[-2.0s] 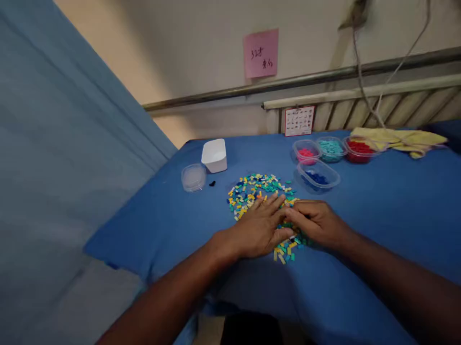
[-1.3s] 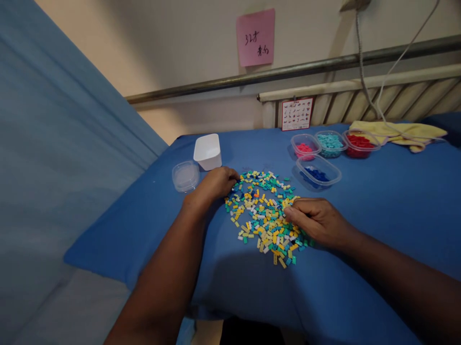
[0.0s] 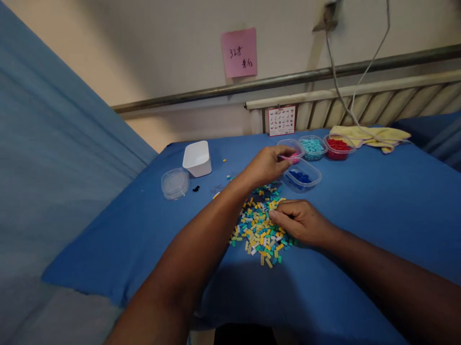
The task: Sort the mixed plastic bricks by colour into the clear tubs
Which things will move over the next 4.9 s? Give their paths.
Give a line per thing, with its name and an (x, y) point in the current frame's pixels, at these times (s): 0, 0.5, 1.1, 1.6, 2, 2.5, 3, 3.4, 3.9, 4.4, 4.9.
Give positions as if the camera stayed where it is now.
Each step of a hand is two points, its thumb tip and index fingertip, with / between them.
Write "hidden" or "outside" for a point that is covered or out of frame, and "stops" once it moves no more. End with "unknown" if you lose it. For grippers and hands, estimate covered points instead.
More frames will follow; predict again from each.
left hand: (290, 162)/(298, 153) (231, 166)/(231, 166) (224, 188)/(230, 189) (224, 192)/(228, 191) (229, 204)/(237, 204) (275, 180)/(274, 180) (231, 181)/(233, 182) (215, 208)/(214, 208) (216, 202)/(222, 199) (219, 202)/(223, 203) (221, 201)/(226, 201)

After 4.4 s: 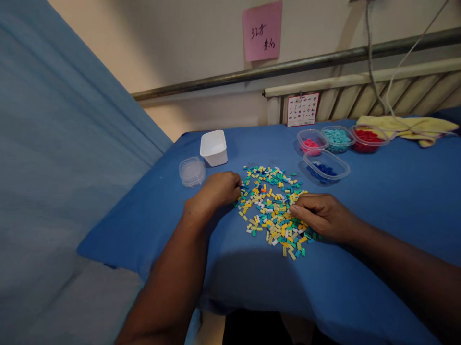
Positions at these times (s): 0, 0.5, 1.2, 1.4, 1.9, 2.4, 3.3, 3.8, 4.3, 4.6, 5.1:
left hand: (236, 190)/(239, 191) (237, 189)/(242, 189) (274, 180)/(276, 180) (311, 164)/(315, 164) (255, 173)/(256, 174) (236, 194)/(241, 195) (238, 196)/(249, 195) (238, 197)/(245, 196) (250, 188)/(259, 184) (245, 189)/(253, 190) (255, 190)/(258, 195)

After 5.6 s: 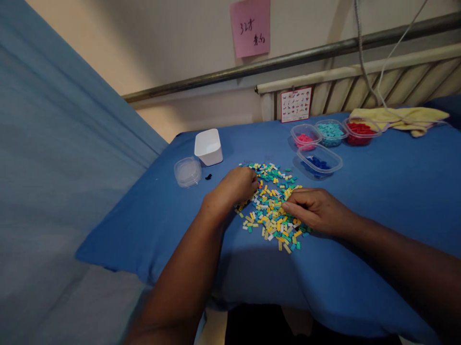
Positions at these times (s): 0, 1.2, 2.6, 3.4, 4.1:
left hand: (256, 184)/(254, 190) (251, 170)/(255, 170) (248, 172)/(250, 176) (263, 162)/(262, 166) (259, 159)/(261, 159)

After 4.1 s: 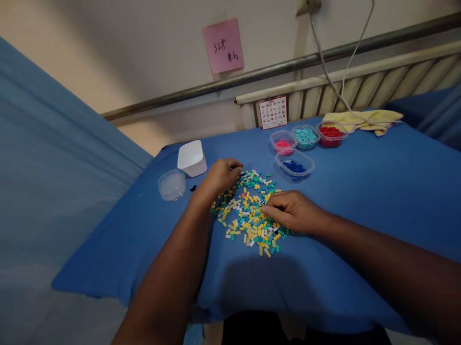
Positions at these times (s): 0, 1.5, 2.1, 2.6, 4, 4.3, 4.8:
pile of mixed plastic bricks: (250, 211) (250, 211) (250, 211) (250, 211) (246, 205) (254, 209) (261, 210)
left hand: (241, 169)/(244, 168) (236, 173)/(237, 173) (271, 156)/(272, 156) (259, 180)/(260, 183) (291, 243)/(284, 203) (281, 221)/(277, 194) (247, 181)/(242, 171)
right hand: (261, 211)/(278, 220) (263, 213)/(276, 222) (285, 175)/(280, 199) (277, 181)/(276, 197) (282, 189)/(278, 188) (283, 190)/(279, 191) (308, 158)/(307, 153)

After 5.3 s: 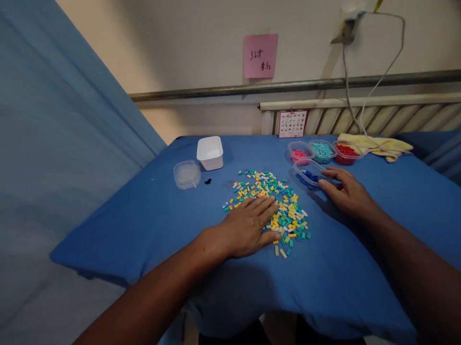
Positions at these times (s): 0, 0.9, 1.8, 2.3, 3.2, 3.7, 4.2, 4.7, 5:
clear tub of blue bricks: (308, 175) (292, 169) (275, 155) stops
left hand: (283, 237)/(279, 207) (277, 216)/(276, 193) (253, 187)/(254, 175) (257, 187)/(253, 175) (260, 221)/(255, 197) (268, 211)/(256, 188) (295, 248)/(282, 211) (294, 251)/(288, 220) (291, 243)/(272, 210)
right hand: (319, 181)/(320, 173) (303, 185)/(300, 181) (251, 185)/(246, 174) (268, 198)/(264, 179) (268, 240)/(259, 205) (276, 226)/(265, 201) (279, 225)/(267, 201) (325, 175)/(315, 178) (317, 181)/(309, 181)

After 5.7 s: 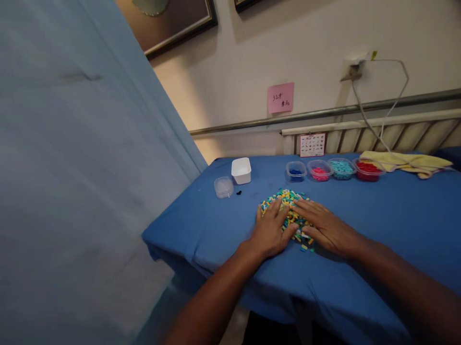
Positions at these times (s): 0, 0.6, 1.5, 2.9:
pile of mixed plastic bricks: (290, 215) (291, 216) (282, 208) (286, 207)
empty clear tub: (223, 187) (224, 185) (335, 188) (336, 189)
left hand: (297, 227)/(290, 206) (226, 194)/(226, 193) (324, 216)/(325, 199) (262, 177)/(265, 180)
right hand: (301, 230)/(290, 210) (321, 203)/(318, 204) (337, 186)/(340, 181) (314, 227)/(313, 231)

